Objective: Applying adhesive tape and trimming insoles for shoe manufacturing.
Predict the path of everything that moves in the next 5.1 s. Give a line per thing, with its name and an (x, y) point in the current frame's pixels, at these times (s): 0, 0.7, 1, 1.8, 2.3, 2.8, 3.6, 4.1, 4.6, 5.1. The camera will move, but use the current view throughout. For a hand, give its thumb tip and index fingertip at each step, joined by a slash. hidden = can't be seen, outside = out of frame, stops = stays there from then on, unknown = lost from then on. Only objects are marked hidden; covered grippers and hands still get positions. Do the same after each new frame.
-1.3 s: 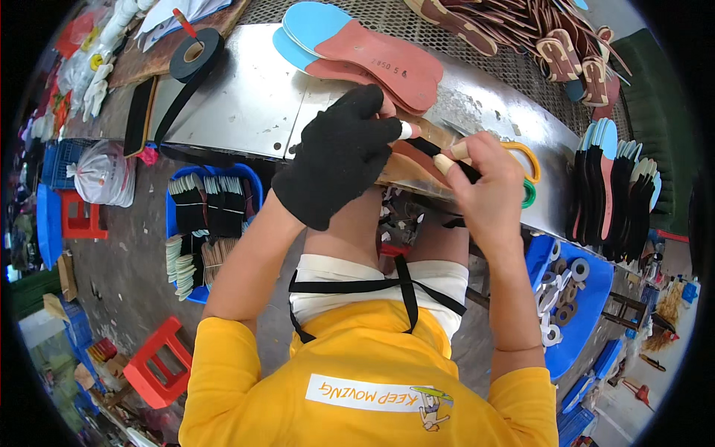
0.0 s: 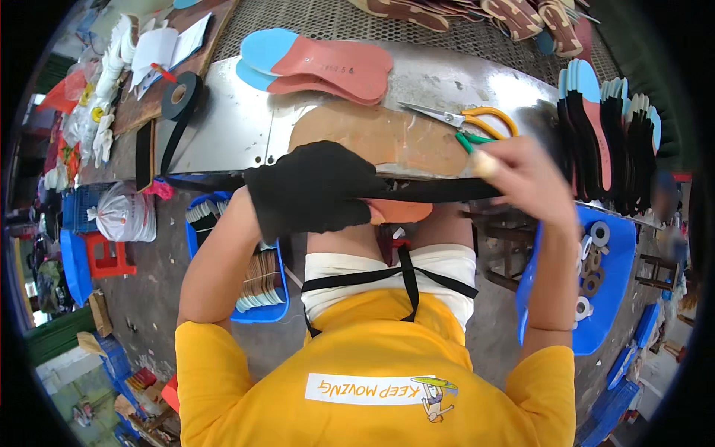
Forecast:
pink and blue insole: (385, 208) (374, 177) (377, 175) (331, 169) (308, 191) (312, 178) (342, 171) (381, 163) (417, 189) (412, 193)
black tape strip: (430, 190) (399, 115) (396, 125) (326, 119) (296, 143) (285, 141) (316, 130) (383, 119) (440, 142) (441, 163)
scissors with yellow and green handles: (464, 123) (464, 123) (464, 123) (464, 123) (460, 128) (455, 183) (488, 160) (473, 166) stops
left hand: (364, 217)/(375, 189) (366, 142)/(374, 130) (370, 133)/(382, 132) (333, 149)/(356, 141) (284, 156)/(324, 147) (289, 151)/(309, 143) (349, 156)/(354, 146) (401, 160)/(395, 146) (411, 178)/(410, 167) (413, 187)/(414, 181)
right hand: (467, 172)/(476, 183) (423, 200)/(434, 192) (419, 190)/(431, 175) (425, 184)/(420, 156) (474, 156)/(464, 131) (458, 214)/(463, 184) (485, 178)/(504, 168) (418, 193)/(435, 192) (428, 92)/(439, 118) (409, 104)/(405, 99)

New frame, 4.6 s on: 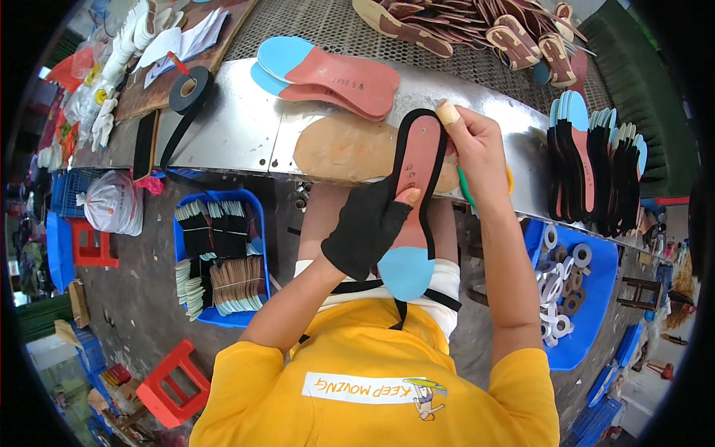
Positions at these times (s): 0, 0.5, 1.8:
pink and blue insole: (414, 201) (411, 204) (420, 169)
black tape strip: (439, 160) (438, 178) (425, 140)
left hand: (410, 191)/(409, 181) (411, 198)/(411, 194) (402, 220)/(397, 200)
right hand: (433, 114)/(439, 138) (416, 123)/(411, 118) (405, 161)/(458, 82)

